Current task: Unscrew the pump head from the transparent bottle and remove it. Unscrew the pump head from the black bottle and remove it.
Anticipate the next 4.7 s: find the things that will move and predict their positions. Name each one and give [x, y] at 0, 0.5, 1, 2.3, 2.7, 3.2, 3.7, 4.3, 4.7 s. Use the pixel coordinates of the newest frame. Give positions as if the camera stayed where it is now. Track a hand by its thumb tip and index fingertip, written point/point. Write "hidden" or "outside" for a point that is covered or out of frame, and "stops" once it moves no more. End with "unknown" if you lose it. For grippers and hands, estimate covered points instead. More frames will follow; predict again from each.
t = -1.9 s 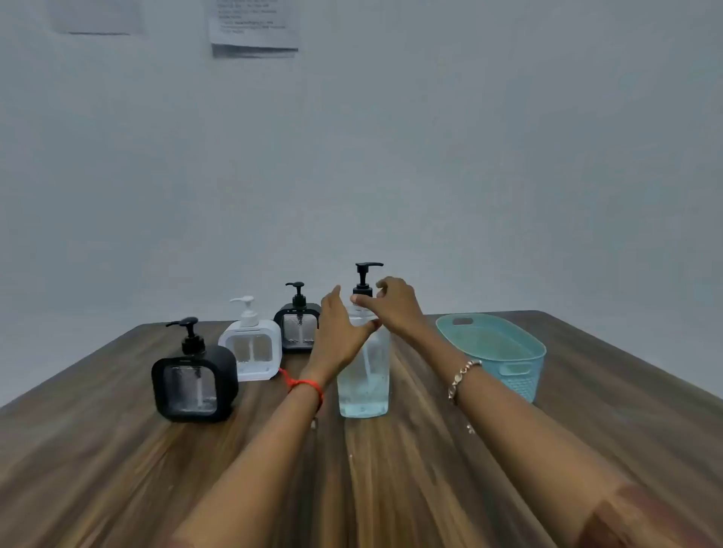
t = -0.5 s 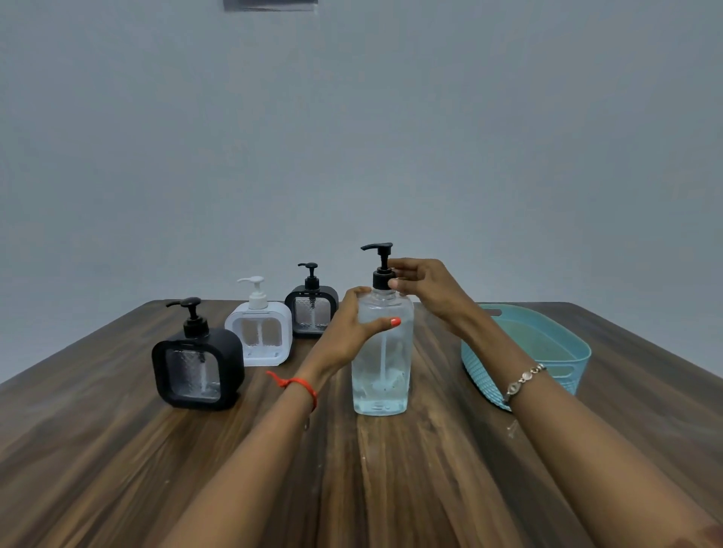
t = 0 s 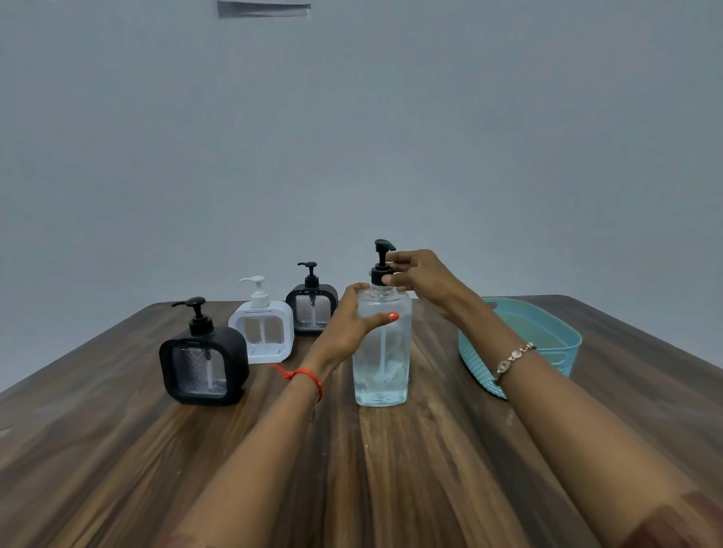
black pump head with long tube: [383, 271] [382, 270] [382, 269] [424, 167] [429, 149] [473, 261] [470, 407] [474, 404] [466, 403]
left hand: [396, 311]/[373, 286] [396, 309]/[375, 285] [395, 310]/[374, 286] [396, 311]/[372, 286] [396, 312]/[371, 286] [395, 312]/[371, 285] [394, 313]/[370, 286] [383, 315]/[349, 288] [258, 302]/[243, 276]
right hand: [384, 280]/[382, 260] [386, 277]/[381, 263] [386, 282]/[380, 264] [407, 177]/[419, 184] [412, 154]/[422, 165] [461, 277]/[462, 244] [486, 405]/[444, 395] [486, 397]/[457, 385] [343, 351]/[321, 355]

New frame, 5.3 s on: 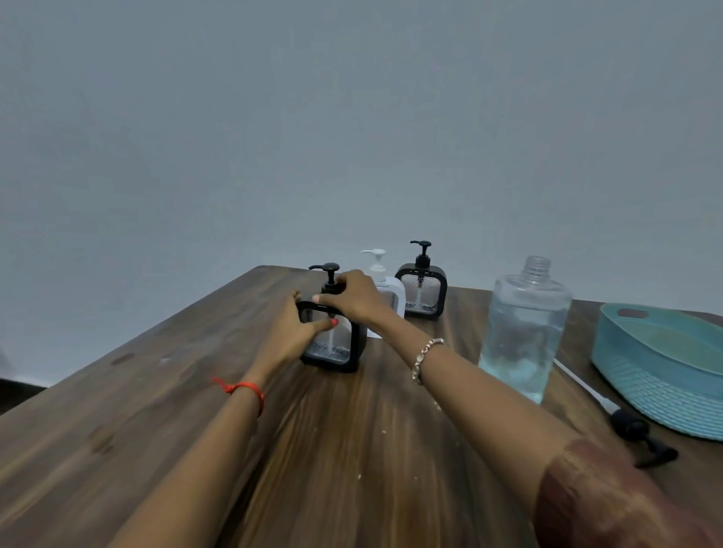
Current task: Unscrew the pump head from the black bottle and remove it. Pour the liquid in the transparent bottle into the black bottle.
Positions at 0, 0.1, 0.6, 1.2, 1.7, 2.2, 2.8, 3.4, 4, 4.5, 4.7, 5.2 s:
tall transparent bottle: [524, 336] [524, 336] [524, 336] [524, 336] [524, 336] [524, 336] [524, 336] [524, 336] [528, 341] [552, 322] [574, 297] [603, 304]
black square bottle: [332, 337] [333, 338] [361, 343] [389, 351] [385, 344] [384, 348] [349, 335] [371, 329] [413, 321] [430, 325] [442, 326] [463, 328]
black pump head with short tube: [332, 285] [332, 285] [369, 286] [401, 282] [403, 280] [410, 270] [430, 380] [448, 412] stops
left hand: [335, 319]/[298, 286] [340, 321]/[298, 286] [367, 330]/[359, 311] [393, 328]/[397, 308] [397, 320]/[389, 300] [397, 326]/[385, 307] [358, 315]/[341, 301] [378, 304]/[363, 303] [431, 301]/[414, 287] [463, 309]/[428, 289] [478, 307]/[443, 289] [508, 313]/[469, 286]
right hand: [314, 299]/[329, 303] [314, 301]/[328, 303] [358, 304]/[361, 300] [404, 290]/[382, 270] [396, 293]/[404, 268] [396, 277]/[402, 284] [439, 379]/[417, 358] [462, 390]/[435, 362] [513, 327]/[520, 294] [527, 312]/[556, 281] [545, 298]/[568, 256] [583, 311]/[580, 261]

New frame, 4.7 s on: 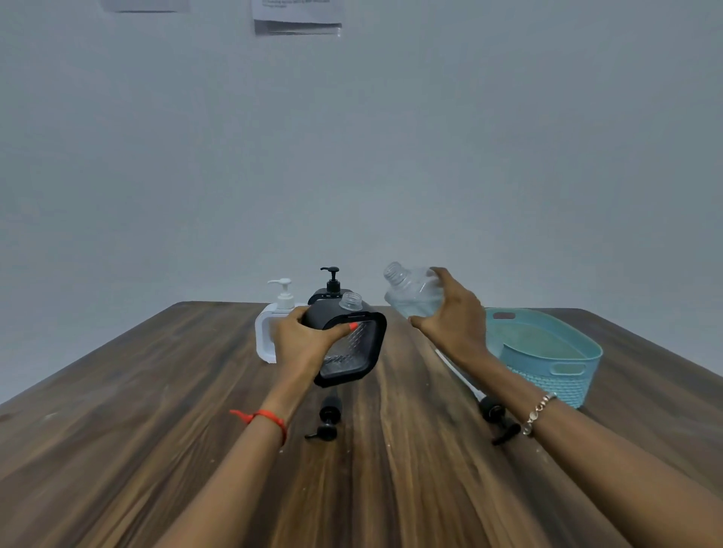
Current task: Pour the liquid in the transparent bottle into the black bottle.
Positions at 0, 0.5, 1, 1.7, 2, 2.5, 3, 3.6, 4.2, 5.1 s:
tall transparent bottle: [435, 308] [456, 312] [466, 318] [465, 319] [465, 320] [465, 318] [467, 319] [470, 316] stops
black square bottle: [345, 345] [363, 346] [370, 349] [369, 354] [368, 356] [368, 360] [369, 362] [371, 365] stops
left hand: [357, 325]/[329, 312] [379, 328]/[348, 307] [389, 332]/[353, 309] [386, 338]/[354, 316] [385, 338]/[349, 314] [387, 341]/[349, 318] [390, 341]/[349, 319] [389, 343]/[355, 323] [389, 344]/[356, 325] [392, 345]/[359, 330]
right hand: [411, 312]/[425, 275] [439, 320]/[433, 279] [451, 330]/[439, 287] [458, 338]/[439, 296] [458, 338]/[437, 295] [460, 338]/[437, 298] [460, 333]/[437, 294] [460, 328]/[436, 289] stops

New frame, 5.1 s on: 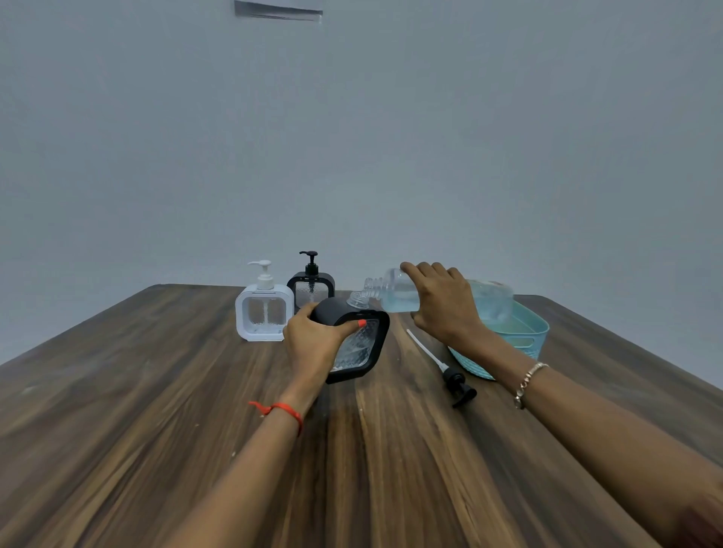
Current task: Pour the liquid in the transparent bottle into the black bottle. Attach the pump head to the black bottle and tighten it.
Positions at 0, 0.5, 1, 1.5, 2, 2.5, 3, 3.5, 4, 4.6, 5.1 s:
tall transparent bottle: [438, 296] [436, 297] [413, 307] [388, 326] stops
black square bottle: [349, 340] [349, 342] [337, 337] [315, 332] [299, 317] [293, 312] [302, 308] [320, 316] [336, 317] [343, 324] [349, 327]
black pump head with short tube: [309, 390] [309, 390] [309, 390] [309, 390] [309, 390] [300, 389] [331, 242] [356, 191] [335, 256] [346, 266] [352, 270]
left hand: [365, 319]/[336, 306] [365, 320]/[334, 309] [344, 320]/[324, 306] [318, 315]/[303, 300] [299, 300]/[288, 285] [292, 294]/[281, 280] [301, 289]/[290, 274] [319, 298]/[307, 281] [337, 298]/[324, 280] [345, 305]/[331, 287] [351, 310]/[338, 292]
right hand: [427, 303]/[406, 268] [424, 303]/[403, 266] [393, 302]/[415, 271] [385, 323]/[396, 287] [377, 326]/[367, 327] [305, 387]/[285, 385] [341, 237]/[328, 210] [363, 180]/[354, 171] [327, 247]/[325, 238] [348, 264]/[355, 270] [341, 271]/[346, 273]

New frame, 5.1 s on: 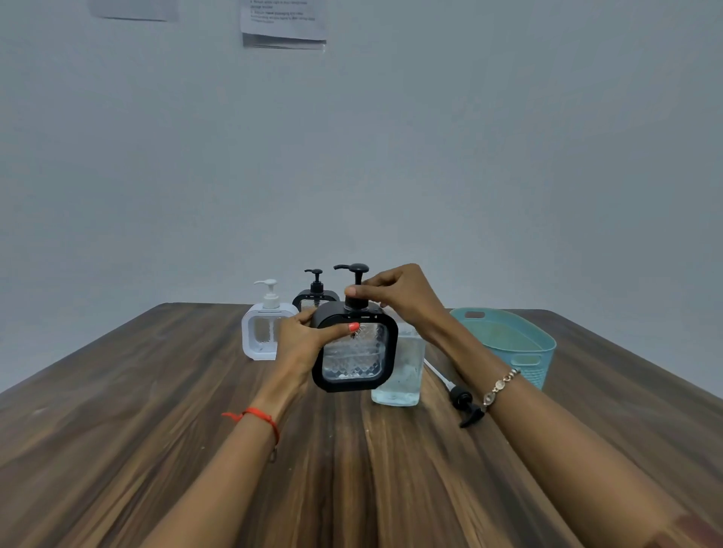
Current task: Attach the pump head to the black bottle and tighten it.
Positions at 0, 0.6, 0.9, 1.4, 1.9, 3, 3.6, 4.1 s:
black square bottle: [355, 347] [362, 352] [363, 353] [374, 354] [385, 358] [454, 368] [503, 317] [497, 312]
black pump head with short tube: [357, 293] [367, 296] [366, 297] [376, 295] [390, 294] [463, 305] [509, 264] [501, 278]
left hand: [357, 330]/[343, 311] [364, 331]/[351, 313] [366, 334]/[355, 315] [378, 331]/[361, 313] [388, 331]/[373, 320] [465, 342]/[443, 328] [495, 297]/[485, 279] [483, 299]/[480, 288]
right hand: [346, 292]/[351, 293] [346, 303]/[356, 293] [365, 313]/[362, 295] [356, 304]/[375, 305] [375, 294]/[393, 314] [444, 308]/[447, 304] [525, 305]/[515, 277] [512, 304]/[508, 286]

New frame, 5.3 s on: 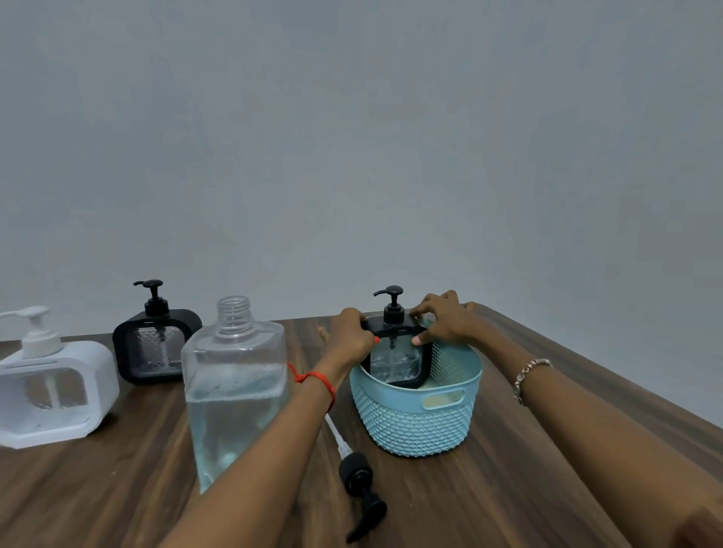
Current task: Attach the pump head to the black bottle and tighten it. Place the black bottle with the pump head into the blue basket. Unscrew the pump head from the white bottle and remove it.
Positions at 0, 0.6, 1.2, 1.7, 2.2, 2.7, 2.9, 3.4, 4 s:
white square bottle: [52, 395] [52, 395] [52, 395] [52, 395] [51, 393] [54, 422] [40, 439] [22, 458] [37, 442]
white pump head: [38, 332] [38, 332] [38, 332] [38, 332] [37, 333] [46, 343] [31, 352] [8, 347] [25, 333]
left hand: [373, 337]/[371, 335] [386, 325]/[387, 328] [249, 269]/[266, 243] outside [36, 397]/[35, 369] [30, 413]/[27, 384] [12, 432]/[13, 396] outside outside/[1, 388]
right hand: [407, 337]/[407, 308] [420, 322]/[416, 301] [293, 264]/[284, 247] [38, 359]/[56, 329] [41, 387]/[80, 339] [48, 400]/[64, 379] outside/[43, 360] outside outside/[11, 322]

